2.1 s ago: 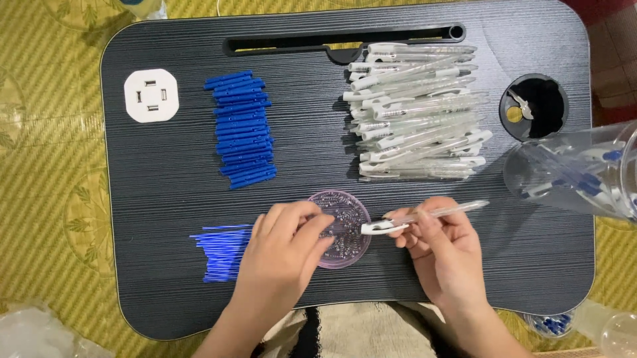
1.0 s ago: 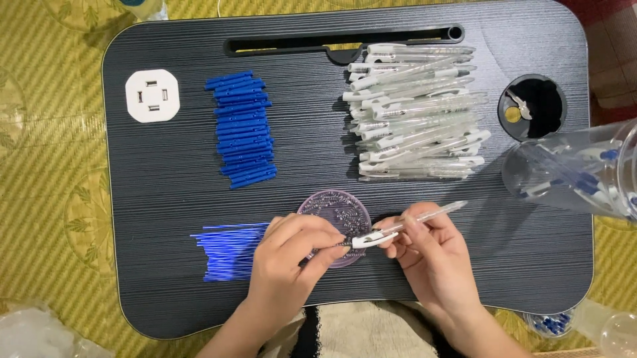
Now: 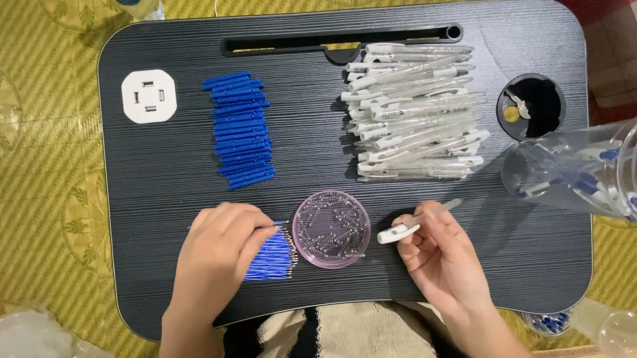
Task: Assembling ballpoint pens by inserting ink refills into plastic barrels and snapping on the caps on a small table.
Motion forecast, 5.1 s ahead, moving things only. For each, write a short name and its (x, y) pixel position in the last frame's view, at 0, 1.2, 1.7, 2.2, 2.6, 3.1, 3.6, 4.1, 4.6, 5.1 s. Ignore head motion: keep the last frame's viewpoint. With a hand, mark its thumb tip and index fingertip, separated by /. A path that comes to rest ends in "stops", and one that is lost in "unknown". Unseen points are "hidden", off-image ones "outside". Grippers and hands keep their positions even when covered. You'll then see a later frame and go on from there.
clear pen barrel with white clip: (420, 221) (435, 219) (440, 221) (435, 225) (429, 230) (419, 228) (419, 224) (434, 229) (413, 244) (401, 279)
thin blue ink refill: (245, 227) (382, 259) (410, 260) (394, 265) (356, 262) (327, 264) hidden hidden hidden hidden
blue plastic pen plunger cap: (252, 181) (252, 181) (250, 183) (232, 182) (322, 237) (301, 230) (336, 250) (356, 249) (347, 263) (338, 273)
left hand: (271, 232)/(272, 232) (305, 234)/(297, 253) (243, 193)/(231, 195) (237, 214)/(247, 217) (324, 286)/(346, 240) (309, 275)/(334, 275) (312, 271)/(314, 250) (318, 266)/(331, 246) (328, 273)/(329, 270) (336, 271)/(330, 274)
right hand: (425, 216)/(421, 219) (444, 208)/(434, 211) (444, 209)/(434, 211) (440, 213)/(431, 215) (439, 220)/(429, 222) (429, 221)/(422, 221) (432, 216)/(422, 214) (440, 227)/(434, 227) (412, 238)/(415, 249) (395, 288)/(397, 277)

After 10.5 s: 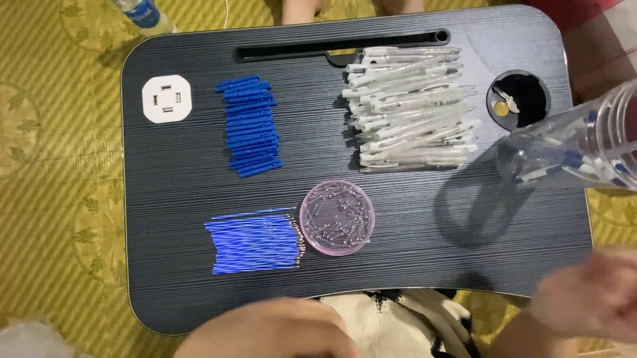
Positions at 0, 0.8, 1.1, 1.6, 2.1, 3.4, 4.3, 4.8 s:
pile of clear pen barrels: (410, 108) (405, 106) (410, 124) (412, 138) stops
clear pen barrel with white clip: hidden hidden hidden (421, 206) (427, 219) (408, 213) (397, 220) (415, 223)
left hand: outside (306, 229)/(323, 233) (309, 232)/(325, 236) (306, 216)/(314, 214) (332, 228)/(323, 225) (334, 228)/(345, 212) (345, 230)/(349, 215) (314, 222)/(314, 201)
right hand: outside/(624, 310) (365, 85)/(373, 42) (357, 104)/(365, 65) (396, 148)/(401, 121) (432, 227)/(423, 219) (395, 212)/(398, 212) (386, 223)/(387, 219) (413, 220)/(414, 212)

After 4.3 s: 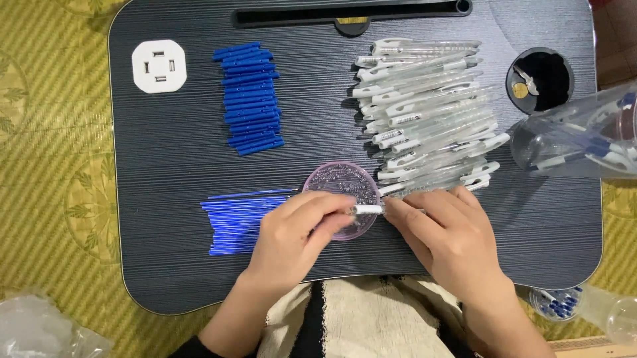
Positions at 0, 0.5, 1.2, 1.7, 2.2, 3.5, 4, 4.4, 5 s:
clear pen barrel with white clip: (403, 210) (424, 214) (436, 223) (414, 234) (395, 234) (427, 219) (417, 222) (413, 219) (397, 252)
thin blue ink refill: hidden hidden (252, 190) (316, 229) (351, 244) hidden hidden hidden hidden
blue plastic pen plunger cap: (261, 148) (261, 148) (261, 148) (261, 148) (261, 148) (262, 156) (349, 220) (346, 220) (348, 249)
left hand: (347, 218)/(352, 203) (315, 208)/(315, 186) (263, 188)/(260, 187) (326, 230)/(317, 227) (360, 273)/(346, 235) (252, 170)/(246, 167) (323, 228)/(326, 221) (320, 225)/(324, 221) (341, 258)/(339, 241)
right hand: (390, 212)/(392, 207) (421, 210)/(422, 202) (427, 224)/(430, 221) (418, 230)/(414, 220) (391, 230)/(385, 220) (424, 233)/(420, 210) (413, 220)/(409, 201) (409, 218)/(403, 201) (388, 256)/(373, 235)

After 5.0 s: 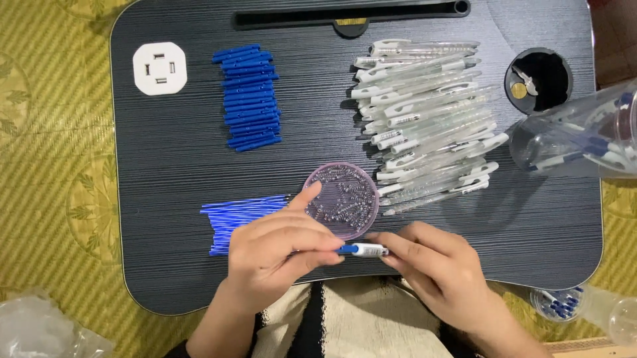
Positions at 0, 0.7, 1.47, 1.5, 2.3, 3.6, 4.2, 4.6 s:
clear pen barrel with white clip: (398, 253) (402, 254) (396, 262) (396, 269) (391, 266) (394, 258) (384, 293) (391, 250)
blue plastic pen plunger cap: (348, 250) (354, 252) (357, 260) (361, 269) (355, 265) (355, 248) (355, 241) (355, 237)
left hand: (342, 258)/(340, 241) (342, 260)/(344, 248) (337, 264)/(350, 259) (335, 273)/(355, 272) (341, 263)/(351, 265) (362, 254)/(360, 242) (357, 282)/(385, 280) (354, 231)/(361, 217)
right hand: (389, 257)/(373, 235) (391, 259)/(381, 235) (387, 261)/(370, 256) (386, 264)/(365, 267) (378, 272)/(370, 265) (375, 259)/(378, 242) (373, 292)/(355, 245) (374, 249)/(378, 241)

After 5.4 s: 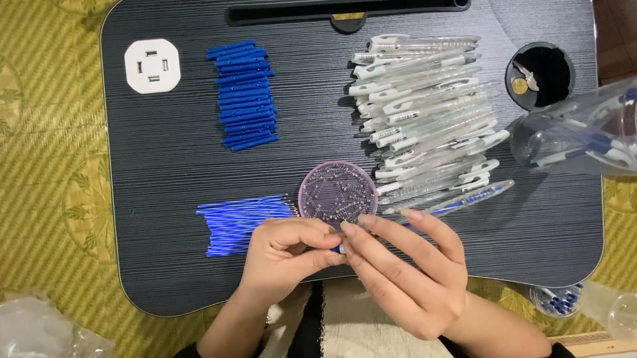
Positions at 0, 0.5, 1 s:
clear pen barrel with white clip: (428, 216) (405, 251) (405, 250)
blue plastic pen plunger cap: (337, 249) (335, 263) (361, 251)
left hand: (341, 258)/(336, 245) (344, 267)/(331, 254) (336, 275)/(338, 243)
right hand: (355, 259)/(350, 252) (376, 277)/(386, 275) (374, 269)/(376, 235)

